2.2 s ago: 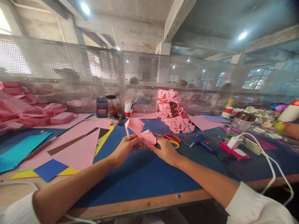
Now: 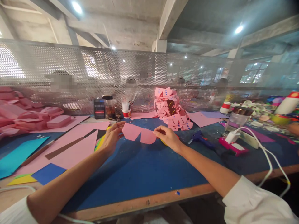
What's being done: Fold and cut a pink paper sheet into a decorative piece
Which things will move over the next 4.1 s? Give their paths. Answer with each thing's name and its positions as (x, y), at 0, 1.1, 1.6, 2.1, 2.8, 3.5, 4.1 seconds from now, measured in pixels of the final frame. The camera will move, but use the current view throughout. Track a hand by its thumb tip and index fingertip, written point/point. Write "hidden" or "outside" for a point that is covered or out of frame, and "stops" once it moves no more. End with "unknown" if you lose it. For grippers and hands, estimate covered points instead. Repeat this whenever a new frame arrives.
pink cut paper piece: (140, 133) (143, 140) (143, 140) (143, 141) (142, 144) (149, 126) (150, 126)
left hand: (126, 127)/(127, 122) (135, 134)/(136, 135) (135, 134)/(135, 135) (134, 135)/(135, 136) (135, 135)/(132, 141) (117, 127)/(118, 128) (115, 138)/(120, 138)
right hand: (154, 132)/(154, 134) (155, 135)/(155, 138) (155, 136)/(155, 137) (155, 136)/(155, 139) (154, 136)/(155, 140) (161, 124)/(162, 129) (161, 125)/(162, 129)

